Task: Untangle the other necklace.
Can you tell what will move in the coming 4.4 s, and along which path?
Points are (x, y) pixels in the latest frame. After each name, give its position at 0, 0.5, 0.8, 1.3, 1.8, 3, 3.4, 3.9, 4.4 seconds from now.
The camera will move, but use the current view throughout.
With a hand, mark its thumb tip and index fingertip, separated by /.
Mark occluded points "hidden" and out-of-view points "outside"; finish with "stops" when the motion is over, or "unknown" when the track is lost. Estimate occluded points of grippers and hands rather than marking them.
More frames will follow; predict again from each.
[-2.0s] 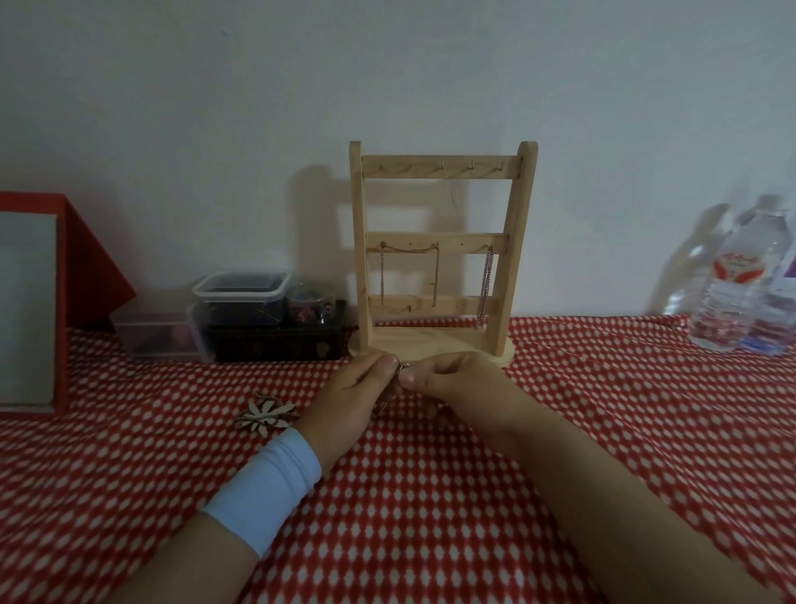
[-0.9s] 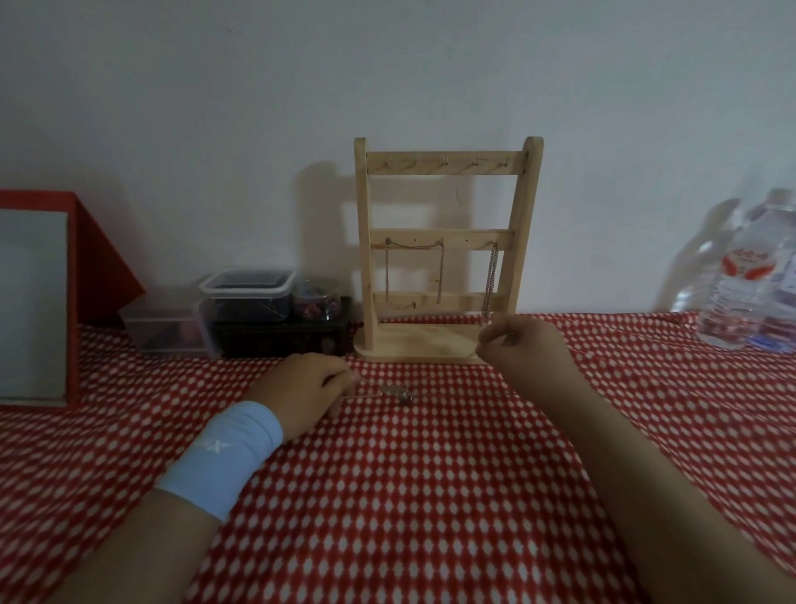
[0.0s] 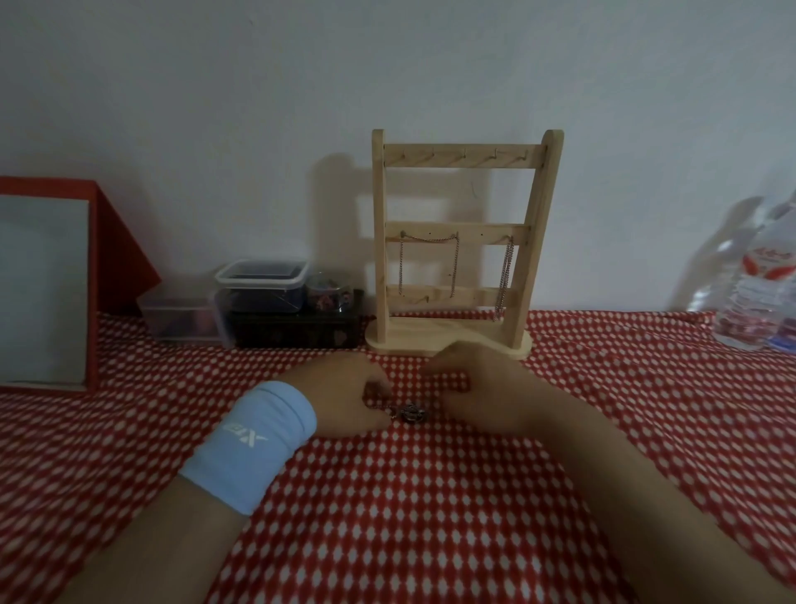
silver necklace with leaf pendant: (393, 412) (398, 376) (397, 375) (286, 399) (284, 398) (377, 368) (381, 374) (401, 374) (359, 401)
silver necklace with ring pendant: (414, 413) (426, 366) (417, 381) (430, 376) (416, 370) hidden (443, 403) (455, 416) (455, 416)
left hand: (391, 412)/(394, 385) (389, 365)/(395, 375) (392, 365)/(396, 375) (423, 374)/(431, 380) (412, 349)/(423, 359) (403, 379)/(406, 374) (385, 372)/(399, 386) (401, 362)/(392, 394) (392, 353)/(399, 379)
right hand: (441, 398)/(418, 367) (437, 357)/(438, 372) (433, 369)/(430, 378) (438, 351)/(435, 374) (427, 366)/(423, 381) (429, 382)/(420, 376) (445, 381)/(434, 382) (413, 371)/(403, 379) (420, 359)/(411, 368)

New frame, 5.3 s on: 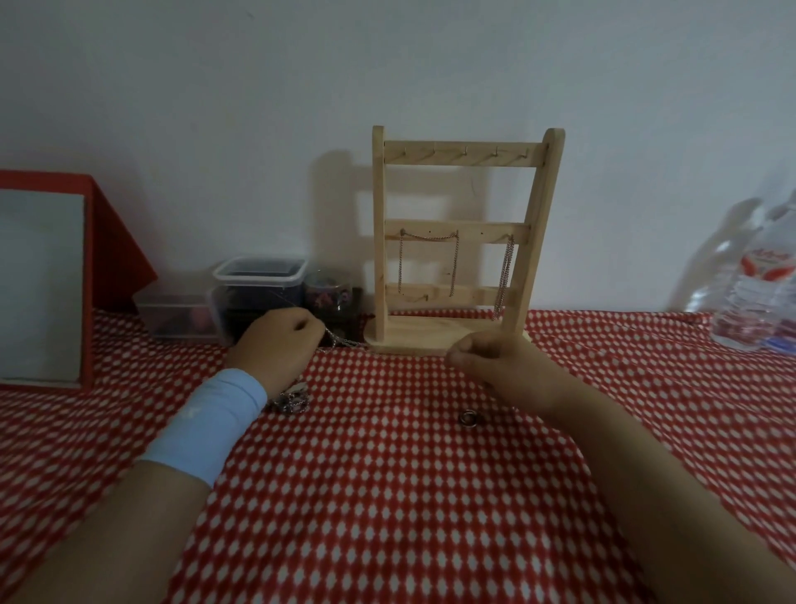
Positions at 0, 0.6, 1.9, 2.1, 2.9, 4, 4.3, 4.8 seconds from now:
silver necklace with leaf pendant: (296, 396) (378, 351) (352, 403) (360, 398) (352, 397) (354, 394) stops
left hand: (313, 323)/(309, 349) (372, 330)/(381, 355) (376, 336)/(383, 336) (385, 342)/(375, 326) (369, 333)/(384, 341) (378, 339)/(381, 325) (377, 338)/(381, 330) (379, 341)/(386, 335)
right hand: (452, 352)/(449, 372) (396, 373)/(379, 335) (389, 328)/(382, 329) (381, 323)/(379, 334) (387, 327)/(379, 331) (383, 324)/(378, 327) (385, 324)/(381, 332) (393, 325)/(391, 348)

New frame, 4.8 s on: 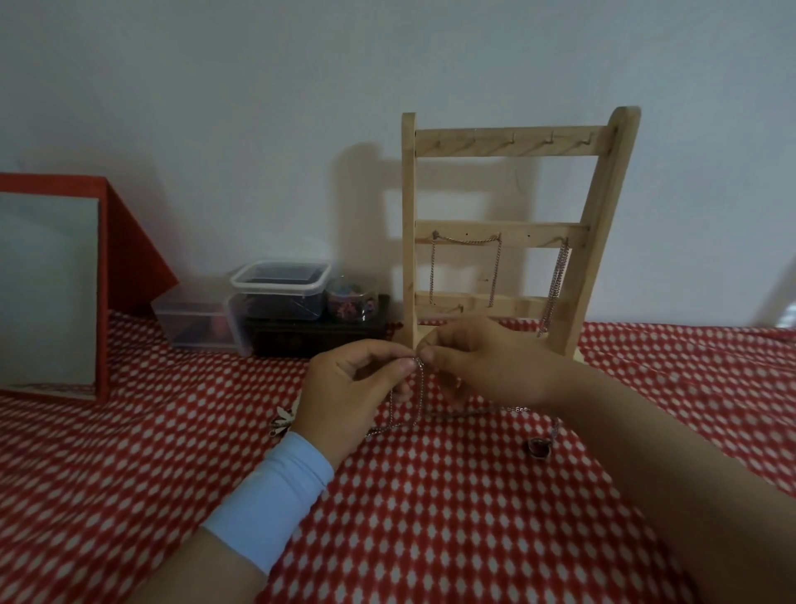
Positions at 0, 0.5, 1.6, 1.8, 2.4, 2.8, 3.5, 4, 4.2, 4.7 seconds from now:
silver necklace with leaf pendant: (383, 426) (389, 424) (395, 418) (403, 404) (411, 366) (379, 400) (368, 413) (360, 423) (354, 422) (361, 427)
silver necklace with ring pendant: (537, 446) (537, 446) (537, 446) (537, 446) (537, 446) (415, 424) (393, 425) (378, 425) (370, 428) (377, 430)
left hand: (407, 362)/(414, 356) (409, 367)/(423, 372) (405, 362)/(417, 369) (385, 346)/(397, 370) (379, 359)/(376, 387) (355, 368)/(350, 388) (408, 420)/(415, 416) (361, 435)/(380, 394) (354, 416)/(366, 408) (359, 421)/(366, 422)
right hand: (423, 343)/(420, 369) (431, 341)/(433, 368) (420, 362)/(417, 370) (426, 350)/(426, 364) (473, 286)/(472, 301) (521, 352)/(513, 354) (450, 403)/(422, 412) (388, 442)/(388, 425) (371, 448)/(377, 430) (392, 436)/(386, 437)

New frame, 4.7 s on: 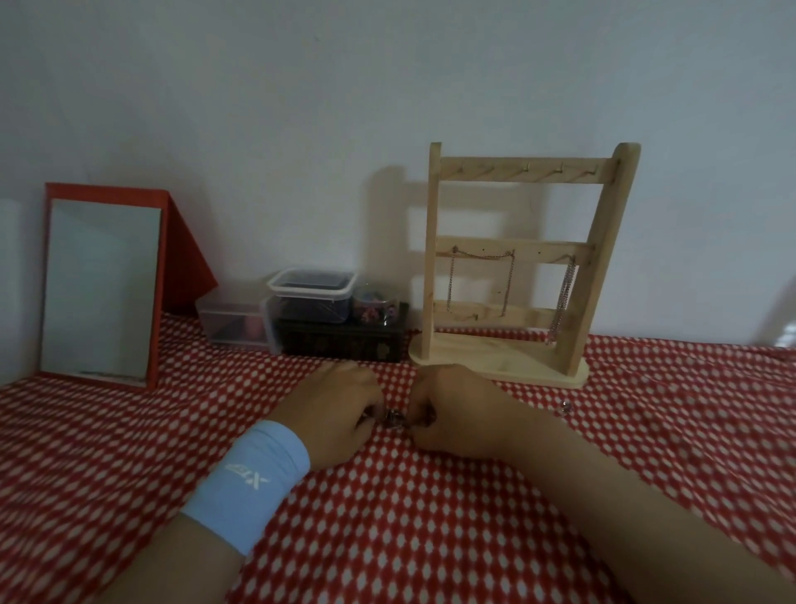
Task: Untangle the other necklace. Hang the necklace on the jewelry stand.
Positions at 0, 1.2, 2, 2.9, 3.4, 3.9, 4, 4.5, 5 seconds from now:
silver necklace with leaf pendant: (383, 418) (395, 377) (350, 414) (320, 413) (407, 376) (497, 369) (497, 367) (535, 368) (518, 358)
silver necklace with ring pendant: (398, 421) (404, 380) (481, 409) (494, 411) stops
left hand: (381, 413)/(388, 414) (391, 367)/(401, 375) (381, 368)/(395, 352) (349, 295)/(345, 321) (336, 230)/(317, 260) (308, 203)/(294, 240) (317, 193)/(328, 209) (485, 136)/(516, 126) (545, 154)/(545, 194)
right hand: (411, 427)/(405, 428) (427, 337)/(419, 354) (456, 371)/(460, 384) (435, 312)/(425, 303) (497, 264)/(505, 303) (579, 236)/(611, 269) (572, 244)/(597, 262) (494, 212)/(537, 197) (524, 206)/(527, 224)

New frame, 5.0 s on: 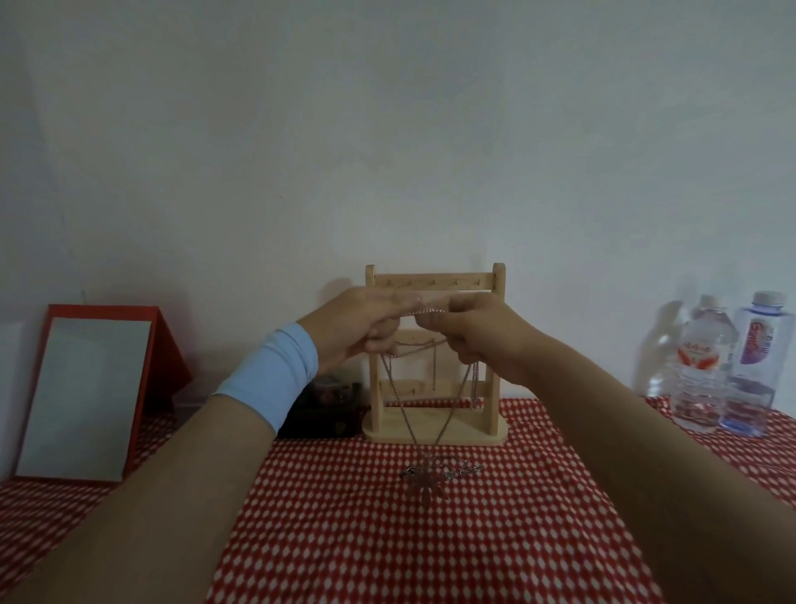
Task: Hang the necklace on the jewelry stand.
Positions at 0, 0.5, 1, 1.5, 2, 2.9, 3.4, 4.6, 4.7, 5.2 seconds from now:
silver necklace with leaf pendant: (427, 423) (436, 375) (416, 322) (413, 354) (412, 368) (404, 383) (410, 388) stops
silver necklace with ring pendant: (438, 473) (438, 473) (438, 473) (438, 473) (438, 473) (438, 473) (438, 473) (364, 465) (353, 464) (372, 476)
left hand: (422, 293)/(431, 312) (388, 308)/(379, 326) (370, 271)/(376, 283) (388, 300)/(392, 313) (412, 375)/(416, 385) (399, 419)/(399, 412) (382, 419)/(387, 411) (367, 428)/(359, 439) (361, 435)/(354, 445) (404, 383)/(400, 405)
right hand: (420, 319)/(423, 330) (479, 293)/(499, 321) (447, 267)/(443, 281) (437, 309)/(435, 324) (417, 371)/(411, 375) (409, 425)/(401, 426) (429, 420)/(425, 422) (462, 391)/(484, 412) (463, 389)/(473, 409) (417, 387)/(436, 398)

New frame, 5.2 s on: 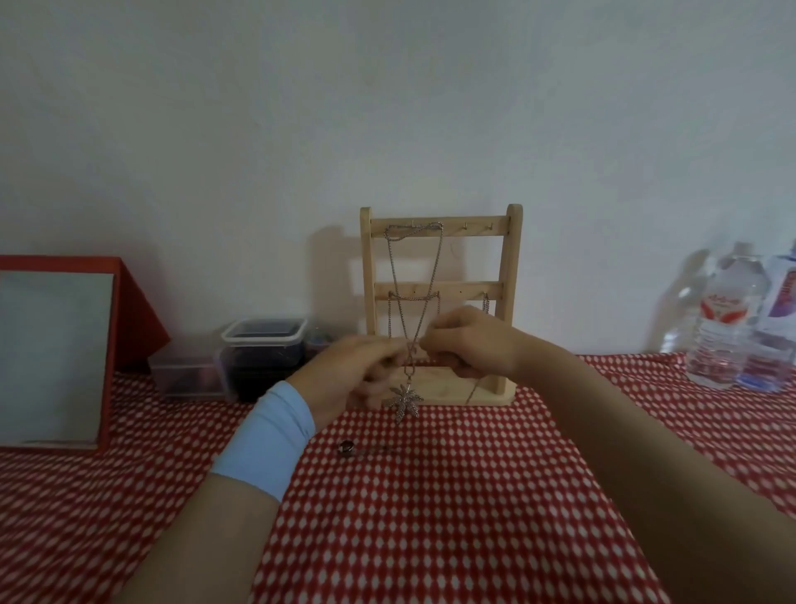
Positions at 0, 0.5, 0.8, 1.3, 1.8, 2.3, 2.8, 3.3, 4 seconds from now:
silver necklace with ring pendant: (373, 442) (468, 391) (443, 385) (468, 375) (461, 376) (498, 321) (483, 253) (480, 294) (465, 306)
left hand: (407, 340)/(404, 365) (335, 272)/(364, 269) (447, 291)/(436, 246) (452, 279)/(452, 251) (469, 253)/(488, 273) (463, 270)/(472, 288) (436, 209)/(438, 223) (450, 256)/(460, 272) (461, 347)/(470, 351)
right hand: (422, 345)/(443, 357) (452, 328)/(436, 333) (440, 302)/(450, 288) (486, 308)/(461, 289) (471, 279)/(465, 255) (540, 253)/(542, 268) (507, 209)/(503, 225) (490, 272)/(487, 272) (466, 351)/(461, 342)

